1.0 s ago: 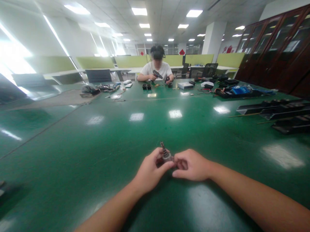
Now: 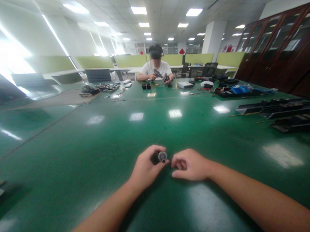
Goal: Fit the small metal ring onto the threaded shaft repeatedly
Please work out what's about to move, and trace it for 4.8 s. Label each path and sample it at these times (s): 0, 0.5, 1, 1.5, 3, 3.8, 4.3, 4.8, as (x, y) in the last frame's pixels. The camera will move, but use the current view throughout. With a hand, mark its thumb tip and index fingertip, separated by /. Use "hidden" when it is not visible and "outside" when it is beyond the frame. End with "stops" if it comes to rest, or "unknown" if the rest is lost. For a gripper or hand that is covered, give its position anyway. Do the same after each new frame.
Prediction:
metal cylinder with threaded shaft: (162, 157) (164, 157) (166, 156) (167, 158) (168, 162) (165, 158) (163, 156) (154, 149)
small coiled metal ring: hidden hidden hidden hidden (175, 161) (174, 158) (176, 156) (178, 153)
left hand: (167, 160)/(165, 152) (166, 160)/(165, 153) (169, 162)/(171, 152) (170, 164)/(169, 155) (169, 167)/(168, 159) (166, 163)/(165, 156) (163, 161)/(163, 154) (159, 152)/(155, 147)
right hand: (173, 177)/(173, 170) (173, 175)/(174, 168) (178, 161)/(172, 152) (177, 163)/(172, 157) (176, 165)/(175, 163) (176, 162)/(176, 160) (176, 159)/(177, 158) (177, 157)/(178, 155)

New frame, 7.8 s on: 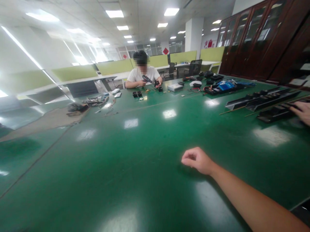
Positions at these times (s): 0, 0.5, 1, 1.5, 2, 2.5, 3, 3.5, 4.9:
right hand: (181, 163)/(183, 165) (182, 160)/(183, 162) (182, 164)/(182, 164) (180, 170)/(176, 153) (181, 170)/(174, 157) (180, 171)/(174, 165) (178, 171)/(173, 166) (178, 170)/(175, 168) (178, 170)/(177, 168)

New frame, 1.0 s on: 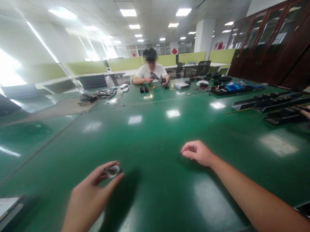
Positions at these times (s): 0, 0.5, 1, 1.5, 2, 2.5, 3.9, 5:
right hand: (182, 154)/(182, 154) (180, 160)/(177, 143) (181, 159)/(176, 147) (180, 160)/(175, 154) (178, 160)/(174, 155) (179, 159)/(176, 156) (178, 159)/(177, 157) (177, 152)/(176, 153)

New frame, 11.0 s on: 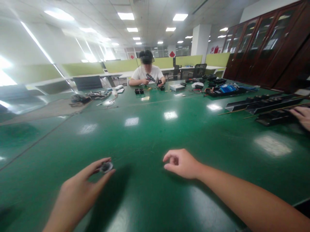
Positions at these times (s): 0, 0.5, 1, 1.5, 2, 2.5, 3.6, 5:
metal cylinder with threaded shaft: (106, 168) (160, 163) (161, 160) (160, 158) (158, 159) (157, 157) (159, 156) (161, 161)
left hand: (113, 170)/(110, 161) (159, 166)/(165, 158) (165, 166)/(165, 157) (165, 163)/(164, 156) (163, 164)/(162, 156) (162, 161)/(161, 151) (162, 161)/(162, 153) (164, 164)/(164, 159)
right hand: (165, 167)/(164, 164) (173, 162)/(166, 156) (172, 164)/(167, 159) (171, 165)/(166, 160) (172, 165)/(166, 157) (172, 165)/(166, 158) (171, 165)/(167, 160) (168, 164)/(166, 162)

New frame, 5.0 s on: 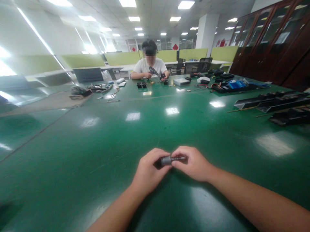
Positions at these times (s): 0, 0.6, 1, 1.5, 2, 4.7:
left hand: (171, 163)/(171, 158) (170, 164)/(170, 159) (168, 163)/(170, 158) (168, 162)/(168, 157) (165, 161)/(165, 155) (128, 197)/(128, 181)
right hand: (174, 164)/(172, 161) (174, 164)/(172, 162) (174, 164)/(173, 162) (174, 162)/(174, 160) (175, 161)/(174, 159) (170, 166)/(180, 173)

